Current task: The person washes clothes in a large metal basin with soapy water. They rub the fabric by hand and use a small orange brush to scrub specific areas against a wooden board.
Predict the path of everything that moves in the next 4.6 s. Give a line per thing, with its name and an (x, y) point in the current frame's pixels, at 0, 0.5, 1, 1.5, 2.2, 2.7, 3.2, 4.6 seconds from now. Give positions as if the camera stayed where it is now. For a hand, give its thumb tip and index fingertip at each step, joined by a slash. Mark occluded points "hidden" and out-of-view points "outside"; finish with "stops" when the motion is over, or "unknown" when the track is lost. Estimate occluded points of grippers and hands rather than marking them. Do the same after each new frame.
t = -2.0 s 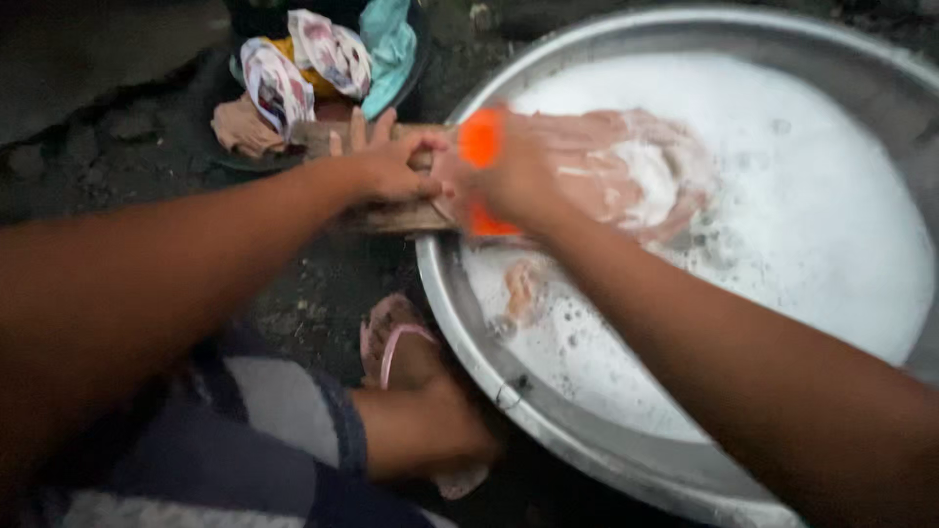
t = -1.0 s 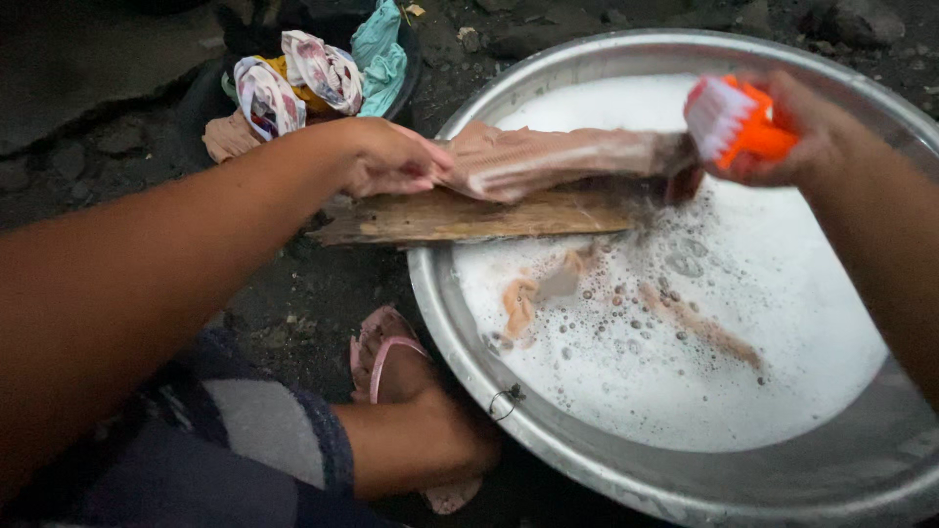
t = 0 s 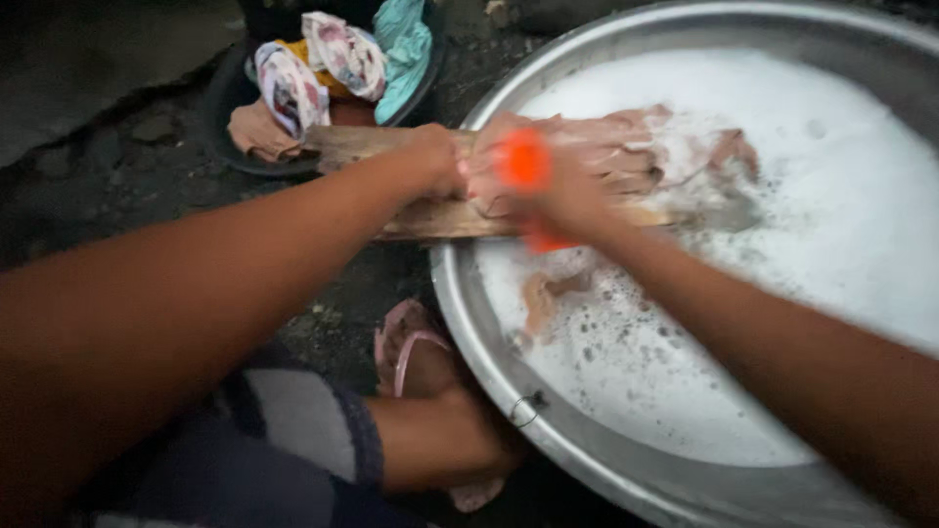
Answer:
dusty pink garment: (587, 154) (587, 153) (587, 155) (580, 166) (617, 154) (567, 161) (611, 153) (567, 57)
orange scrub brush: (534, 188) (522, 191) (498, 201) (496, 209) (839, 209) (831, 249) stops
left hand: (466, 201)/(447, 186) (466, 192)/(448, 177) (474, 196)/(465, 177) (472, 200)/(452, 188) (606, 169)/(584, 135) (641, 148)/(643, 146) (567, 137)/(562, 123) (506, 61)/(509, 60)
right hand: (522, 202)/(537, 181) (526, 192)/(547, 175) (499, 200)/(514, 158) (513, 212)/(536, 193) (798, 187)/(865, 148) (752, 179)/(780, 145) (722, 127)/(730, 129) outside/(741, 16)

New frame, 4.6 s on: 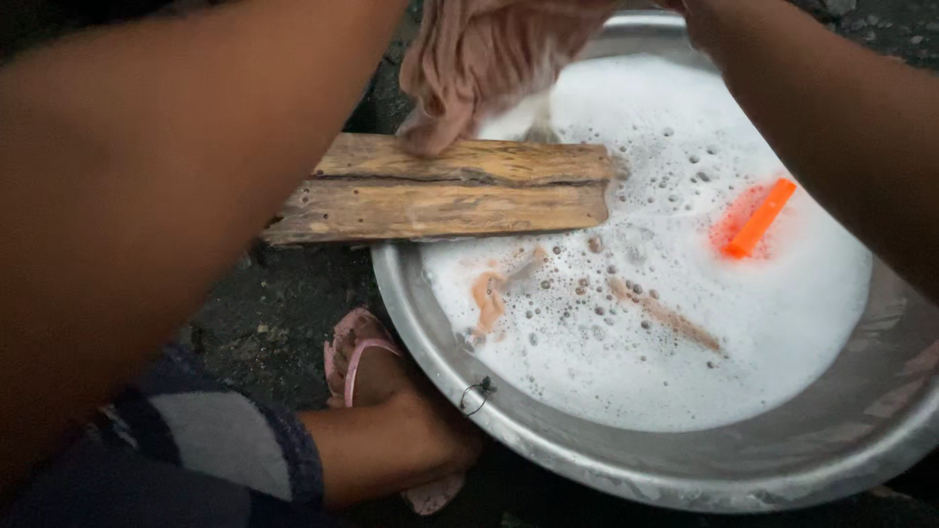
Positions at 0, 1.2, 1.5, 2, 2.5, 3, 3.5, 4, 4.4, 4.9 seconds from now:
dusty pink garment: (491, 56) (548, 167) (543, 177) (524, 158) (528, 135) (540, 133) (538, 139) (534, 147) (568, 161) (570, 154)
orange scrub brush: (753, 220) (764, 225) (705, 193) (576, 206) (551, 192) (541, 198) (562, 197) (583, 197) (502, 211) (506, 210)
wooden board: (428, 188) (419, 195) (415, 207) (411, 197) (412, 179) (412, 179) (412, 171) (412, 172) (418, 182) (418, 181)
left hand: (433, 63)/(435, 62) (481, 209)/(471, 184) (472, 221)/(459, 190) (474, 211)/(452, 174) (475, 200)/(455, 164) (471, 200)/(453, 162) (474, 200)/(454, 160) (473, 202)/(454, 163) (481, 210)/(459, 171) (483, 210)/(459, 174)
right hand: outside/(646, 9) (721, 226)/(823, 175) (673, 170)/(726, 152) (546, 205)/(586, 147) (522, 188)/(561, 142) (561, 187)/(581, 183) (541, 194)/(569, 173) (555, 198)/(591, 149) (504, 205)/(538, 166) (504, 204)/(528, 157)

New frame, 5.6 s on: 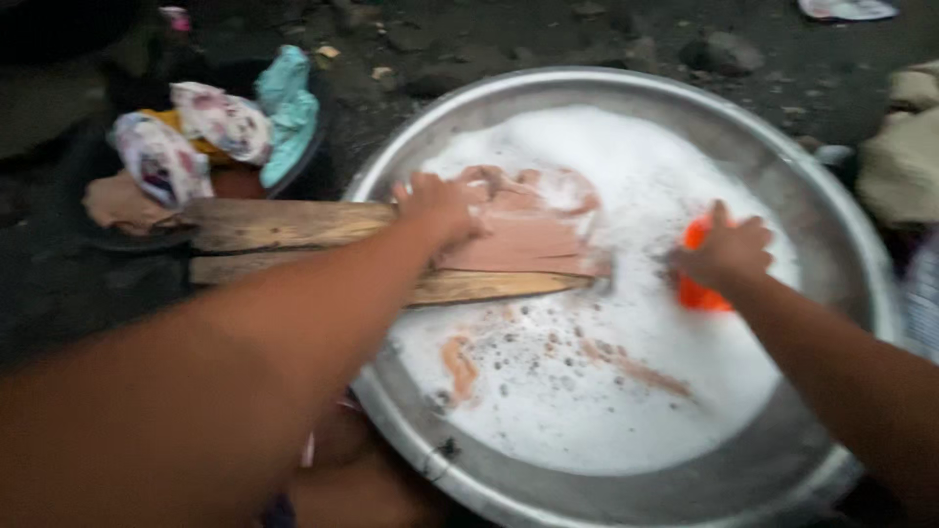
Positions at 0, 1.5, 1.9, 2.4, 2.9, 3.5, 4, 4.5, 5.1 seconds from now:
dusty pink garment: (525, 227) (652, 194) (651, 172) (652, 166) (599, 123) (578, 136) (616, 146) (604, 260) (584, 250)
orange scrub brush: (704, 265) (716, 307) stops
left hand: (486, 233)/(473, 194) (656, 112)/(665, 149) (711, 107)/(691, 169) (684, 42)/(671, 84) (534, 64)/(617, 105) (587, 98)/(593, 105) (663, 134)/(674, 128) (616, 249)/(584, 240) (489, 287)/(472, 204)
right hand: (670, 254)/(720, 200) (663, 122)/(668, 127) (734, 19)/(655, 71) (712, 110)/(600, 159) (573, 159)/(600, 146) (638, 123)/(614, 128) (631, 55)/(641, 76) (651, 216)/(675, 213) (592, 245)/(585, 220)

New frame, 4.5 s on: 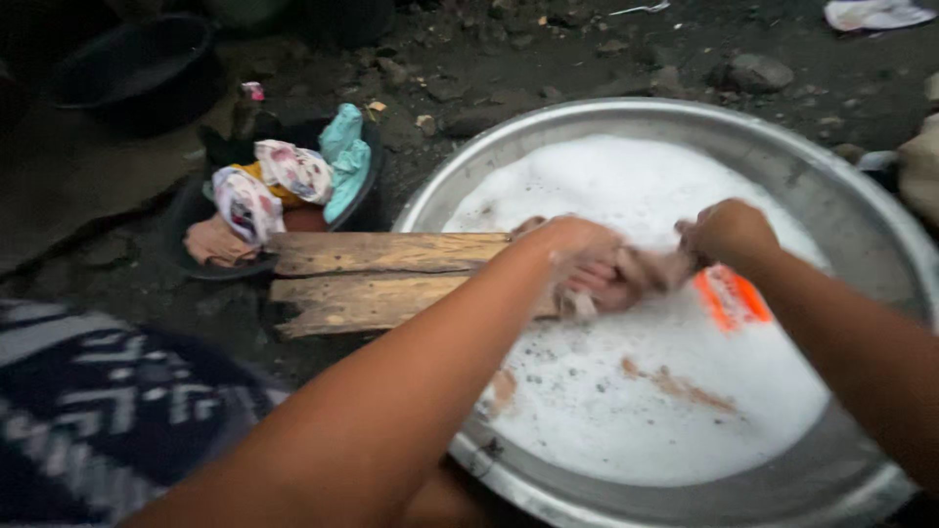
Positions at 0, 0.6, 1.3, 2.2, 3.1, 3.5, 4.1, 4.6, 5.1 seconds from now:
dusty pink garment: (624, 276) (598, 263) (593, 355) (520, 309) (571, 315) (554, 338) (586, 321) (573, 355) (581, 328)
wooden board: (425, 279) (411, 273) (384, 252) stops
left hand: (630, 261)/(600, 256) (511, 304)/(493, 228) (594, 394)/(566, 323) (499, 235)/(544, 229) (550, 312)/(559, 334) (559, 296)/(578, 319) (591, 286)/(584, 306) (542, 255)/(536, 263) (570, 289)/(560, 292)
right hand: (670, 232)/(694, 228) (604, 258)/(597, 236) (607, 391)/(621, 322) (462, 301)/(486, 283) (595, 341)/(626, 321) (433, 336)/(447, 332) (603, 280)/(610, 286) (587, 321)/(569, 327) (609, 319)/(613, 303)

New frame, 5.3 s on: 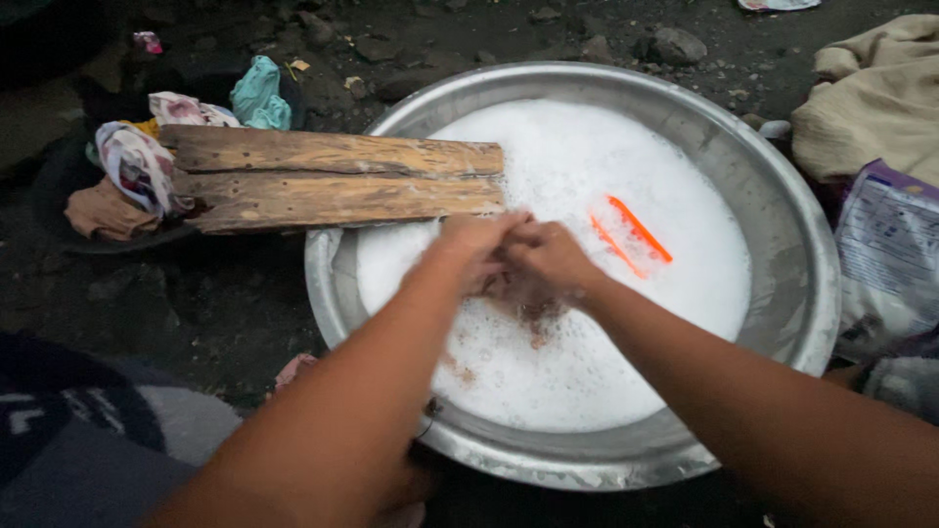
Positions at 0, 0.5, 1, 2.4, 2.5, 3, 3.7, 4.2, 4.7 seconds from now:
dusty pink garment: (521, 282) (513, 255) (528, 246) (534, 236) (526, 247) (504, 256) (547, 225) (555, 248) (530, 274)
left hand: (512, 224)/(508, 232) (482, 187)/(492, 198) (512, 211)/(499, 212) (483, 179)/(488, 190) (467, 192)/(465, 201) (475, 197)/(489, 211) (513, 217)/(505, 199) (456, 212)/(462, 214) (511, 277)/(489, 260)
right hand: (512, 246)/(504, 243) (540, 213)/(530, 220) (550, 214)/(559, 218) (561, 206)/(563, 213) (574, 196)/(573, 204) (521, 248)/(514, 244) (572, 154)/(542, 160) (652, 195)/(651, 211) (522, 261)/(544, 252)

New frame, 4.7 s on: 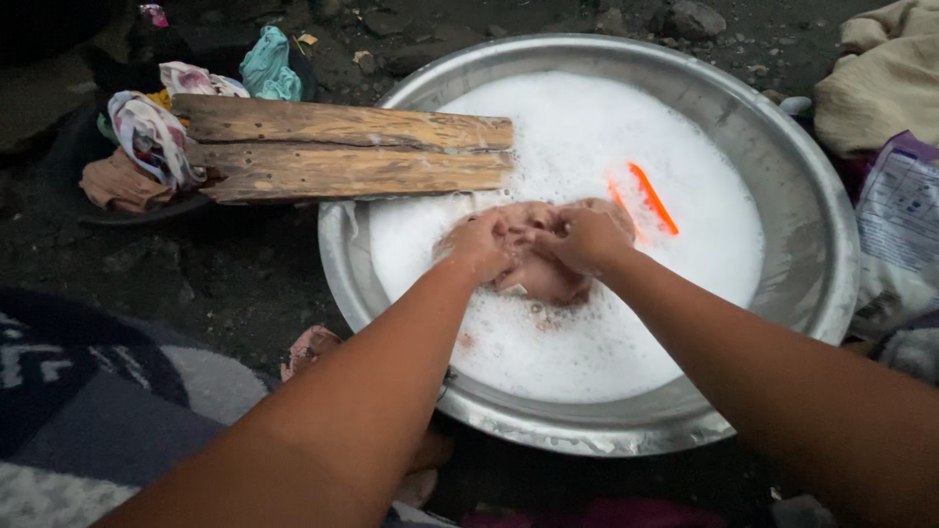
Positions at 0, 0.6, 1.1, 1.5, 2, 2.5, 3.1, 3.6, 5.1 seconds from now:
dusty pink garment: (540, 252) (563, 257) (553, 213) (542, 230) (544, 206) (540, 269) (536, 248) (542, 175) (551, 214)
left hand: (521, 255)/(499, 238) (517, 270)/(503, 261) (497, 180)/(493, 175) (534, 272)/(503, 205) (458, 171)/(461, 174) (477, 210)/(465, 214) (518, 206)/(511, 193) (490, 131)/(478, 131) (514, 166)/(484, 186)
right hand: (532, 239)/(554, 231) (603, 225)/(596, 220) (626, 152)/(616, 152) (569, 244)/(569, 227) (626, 154)/(620, 161) (577, 214)/(581, 210) (564, 199)/(558, 203) (605, 106)/(603, 112) (597, 174)/(610, 190)

